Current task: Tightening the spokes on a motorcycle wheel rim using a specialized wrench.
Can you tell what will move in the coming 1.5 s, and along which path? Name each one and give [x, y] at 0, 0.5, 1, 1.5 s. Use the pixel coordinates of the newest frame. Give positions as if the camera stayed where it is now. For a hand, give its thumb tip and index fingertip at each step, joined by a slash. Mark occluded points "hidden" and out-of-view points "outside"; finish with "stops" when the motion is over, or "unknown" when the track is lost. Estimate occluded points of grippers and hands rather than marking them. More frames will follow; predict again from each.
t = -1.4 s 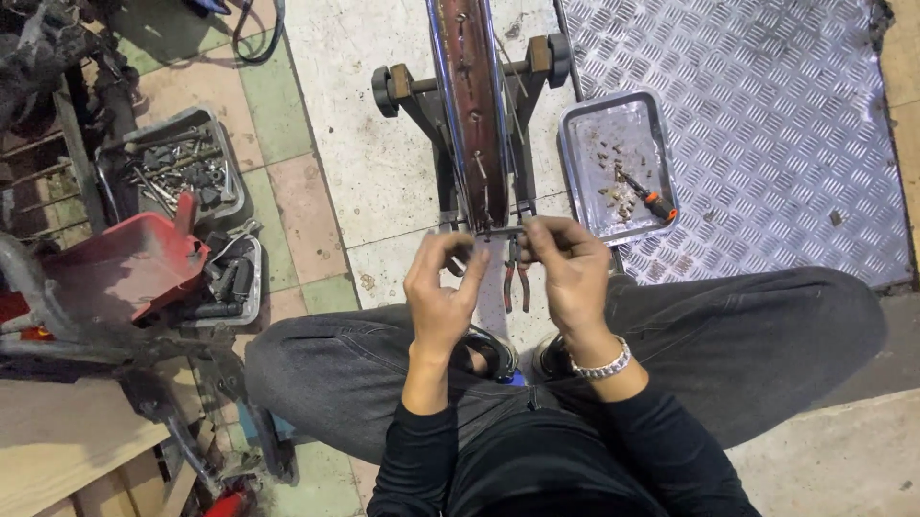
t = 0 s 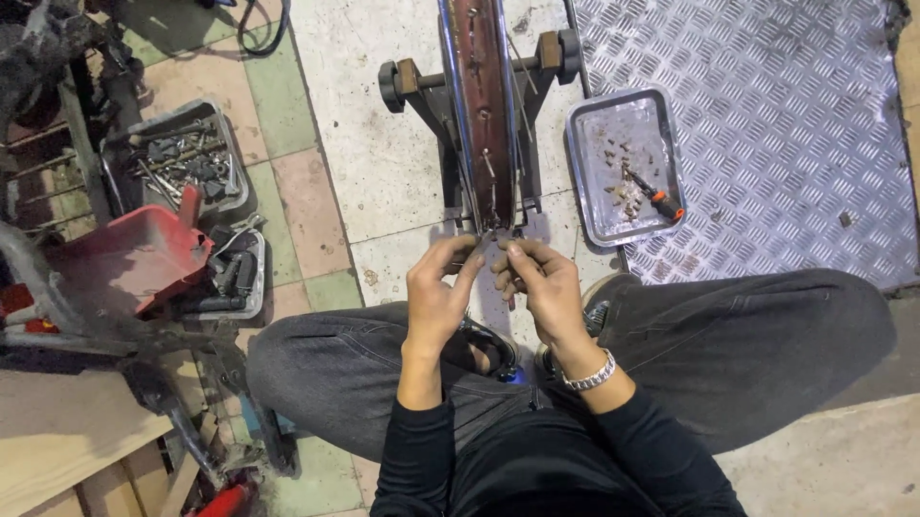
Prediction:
small silver spoke wrench: [482, 243] [447, 249] [484, 274] [569, 245]
left hand: [480, 253]/[475, 240] [446, 260]/[441, 249] [483, 287]/[480, 278] [571, 249]/[566, 245]
right hand: [513, 245]/[503, 247] [497, 234]/[492, 245] [608, 211]/[603, 224] [606, 236]/[592, 239]

